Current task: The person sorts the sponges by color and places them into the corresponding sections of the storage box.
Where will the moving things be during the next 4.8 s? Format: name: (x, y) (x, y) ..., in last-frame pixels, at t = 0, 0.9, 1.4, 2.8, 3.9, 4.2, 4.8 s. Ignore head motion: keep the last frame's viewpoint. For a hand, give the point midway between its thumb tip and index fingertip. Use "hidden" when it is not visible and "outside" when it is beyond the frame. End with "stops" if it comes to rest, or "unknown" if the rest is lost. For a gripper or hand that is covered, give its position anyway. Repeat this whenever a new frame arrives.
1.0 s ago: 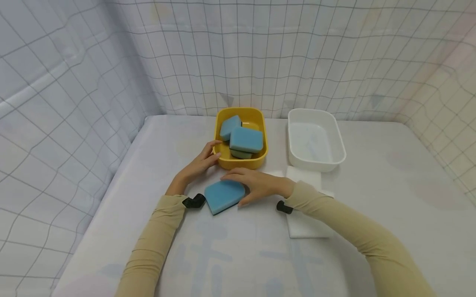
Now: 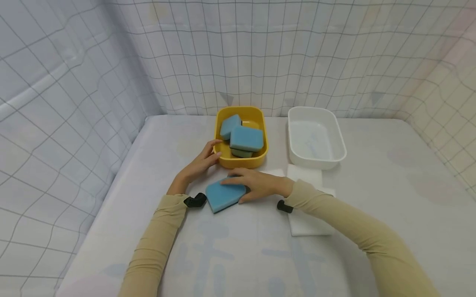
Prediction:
blue sponge: (225, 194) (232, 191) (237, 170) (242, 148) (240, 143) stops
right hand: (223, 193) (230, 190) (235, 172) (238, 149) (236, 145) (238, 145) (241, 143)

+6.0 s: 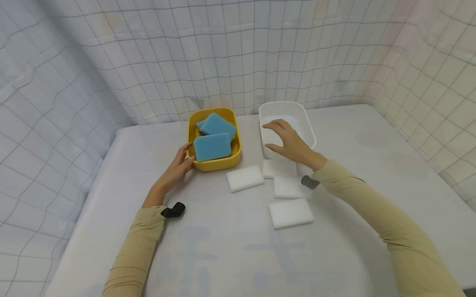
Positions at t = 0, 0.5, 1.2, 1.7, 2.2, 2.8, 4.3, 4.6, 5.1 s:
white sponge: (245, 178) (245, 178) (245, 178) (245, 178) (245, 178) (244, 180) (243, 179) (249, 173) (254, 163)
left hand: (186, 149) (174, 148) (212, 167) (227, 176) (230, 178) (231, 181) (228, 183) (234, 178) (238, 168)
right hand: (257, 137) (286, 135) (309, 136) (304, 140) (301, 143) stops

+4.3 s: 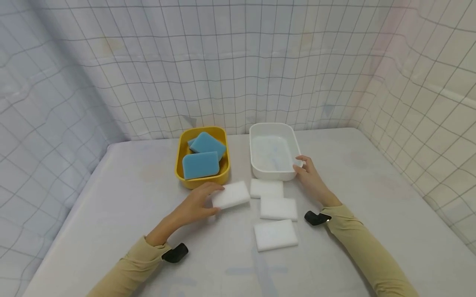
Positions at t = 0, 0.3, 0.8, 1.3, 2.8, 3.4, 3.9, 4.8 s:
white sponge: (231, 196) (237, 190) (242, 180) (247, 172) (267, 159) (270, 156) (272, 155) (278, 155)
left hand: (215, 199) (221, 194) (226, 184) (232, 176) (253, 161) (256, 159) (259, 158) (265, 157)

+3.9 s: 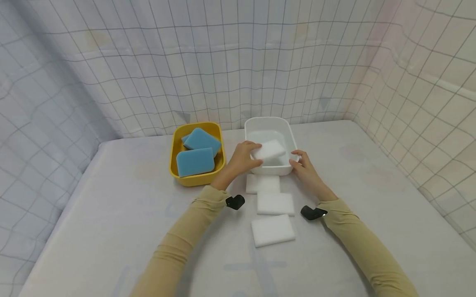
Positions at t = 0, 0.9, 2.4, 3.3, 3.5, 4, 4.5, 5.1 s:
left hand: (254, 154) (260, 152) (254, 152) (239, 172) (239, 174) (243, 180) (246, 185) (242, 186)

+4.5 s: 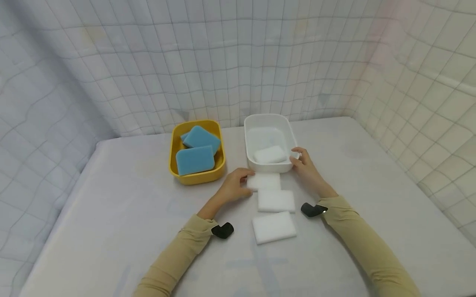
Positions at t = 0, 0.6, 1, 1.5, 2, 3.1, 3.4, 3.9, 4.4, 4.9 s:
white sponge: (263, 181) (260, 183) (257, 184) (260, 176) (264, 161) (266, 149) (267, 147) stops
left hand: (246, 183) (242, 184) (239, 185) (241, 177) (245, 164) (248, 152) (250, 149) (252, 148) stops

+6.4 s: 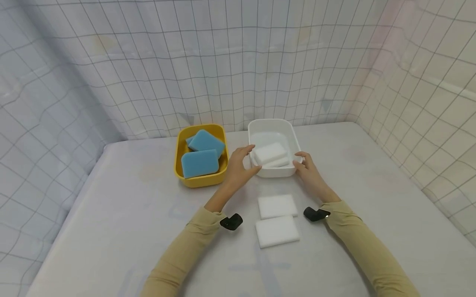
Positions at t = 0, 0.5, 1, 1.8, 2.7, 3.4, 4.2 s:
white sponge: (277, 206) (277, 206) (277, 206) (277, 206) (277, 206) (277, 205) (271, 176)
left hand: (250, 156) (249, 165) (254, 177) (260, 194) (261, 208) (261, 208) (254, 180)

